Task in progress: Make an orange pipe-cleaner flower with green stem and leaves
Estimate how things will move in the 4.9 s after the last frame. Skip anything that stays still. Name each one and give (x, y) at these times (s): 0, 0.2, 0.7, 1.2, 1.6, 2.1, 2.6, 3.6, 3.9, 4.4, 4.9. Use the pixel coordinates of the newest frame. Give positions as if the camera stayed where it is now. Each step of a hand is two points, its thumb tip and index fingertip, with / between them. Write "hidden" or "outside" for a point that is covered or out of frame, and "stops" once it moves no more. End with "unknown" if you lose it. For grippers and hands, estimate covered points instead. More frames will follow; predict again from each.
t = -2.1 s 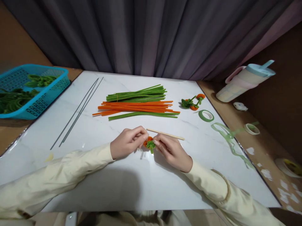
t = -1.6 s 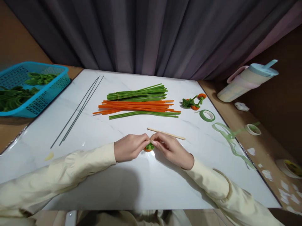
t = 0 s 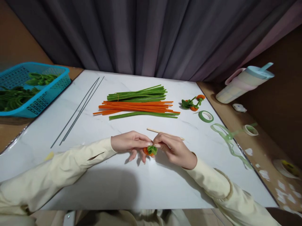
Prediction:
orange pipe-cleaner flower with green stem: (151, 150) (152, 151) (152, 146) (154, 146) (153, 145) (153, 147) (151, 147) (158, 145) (157, 144) (160, 150) (160, 152)
left hand: (154, 144)/(156, 149) (153, 148)/(158, 149) (152, 145)/(156, 143) (152, 146)/(157, 146) (152, 148)/(159, 144) (151, 149)/(156, 151) (148, 150)/(157, 149) (149, 153)/(157, 142) (150, 152)/(156, 142) (149, 163)/(160, 150) (153, 168)/(160, 154)
right hand: (159, 142)/(157, 149) (158, 142)/(155, 149) (161, 134)/(164, 146) (154, 151)/(156, 155) (159, 149)/(159, 154) (163, 147)/(162, 153) (162, 153)/(164, 161) (158, 144)/(157, 157) (160, 147)/(160, 155) (161, 153)/(165, 167) (159, 160)/(161, 169)

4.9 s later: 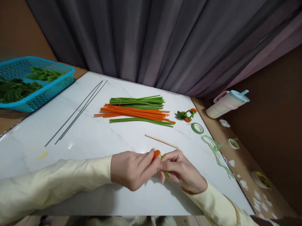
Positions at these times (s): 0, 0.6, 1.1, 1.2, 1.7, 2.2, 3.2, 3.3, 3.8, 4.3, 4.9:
orange pipe-cleaner flower with green stem: (159, 157) (154, 150) (154, 149) (154, 149) (152, 149) (148, 143) (149, 146) (149, 147) (149, 148) (149, 150) (149, 151)
left hand: (151, 172)/(158, 159) (148, 161)/(156, 151) (150, 160)/(156, 150) (151, 161)/(156, 151) (146, 157)/(154, 150) (147, 145)/(151, 141) (147, 151)/(151, 142) (147, 152)/(152, 143) (146, 152)/(151, 145) (148, 152)/(151, 147) (145, 154)/(151, 147)
right hand: (158, 165)/(158, 173) (160, 157)/(161, 165) (157, 159)/(159, 167) (157, 159)/(159, 167) (158, 158)/(162, 166) (160, 135)/(159, 147) (156, 146)/(153, 145) (155, 148)/(153, 145) (150, 154)/(151, 147) (152, 152)/(151, 151) (153, 150)/(154, 154)

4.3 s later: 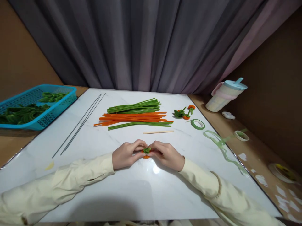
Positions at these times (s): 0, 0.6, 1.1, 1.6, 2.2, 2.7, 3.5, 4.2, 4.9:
orange pipe-cleaner flower with green stem: (147, 152) (147, 152) (149, 151) (148, 151) (150, 152) (150, 152) (151, 151) (151, 153) (152, 156)
right hand: (149, 153)/(149, 152) (151, 152)/(153, 155) (153, 148)/(153, 150) (150, 155)/(150, 153) (150, 154)/(151, 153) (155, 150)/(152, 152) (163, 153)/(155, 156) (156, 159)/(154, 156) (152, 160)/(154, 163)

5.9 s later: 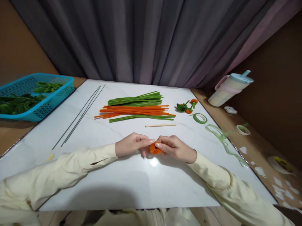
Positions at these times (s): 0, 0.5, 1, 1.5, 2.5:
left hand: (156, 142)/(154, 151) (156, 149)/(153, 151) (153, 149)/(154, 148) (155, 149)/(155, 142) (153, 148)/(154, 142)
right hand: (156, 145)/(157, 151) (154, 143)/(157, 152) (158, 146)/(156, 150) (163, 153)/(156, 150) (161, 147)/(155, 143)

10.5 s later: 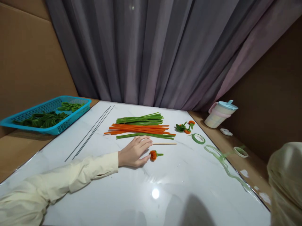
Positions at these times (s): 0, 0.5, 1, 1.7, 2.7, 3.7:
left hand: (148, 156)/(153, 147) (153, 159)/(155, 153) (149, 158)/(156, 154) (151, 158)/(154, 149) (153, 153)/(151, 156) (150, 159)/(153, 155)

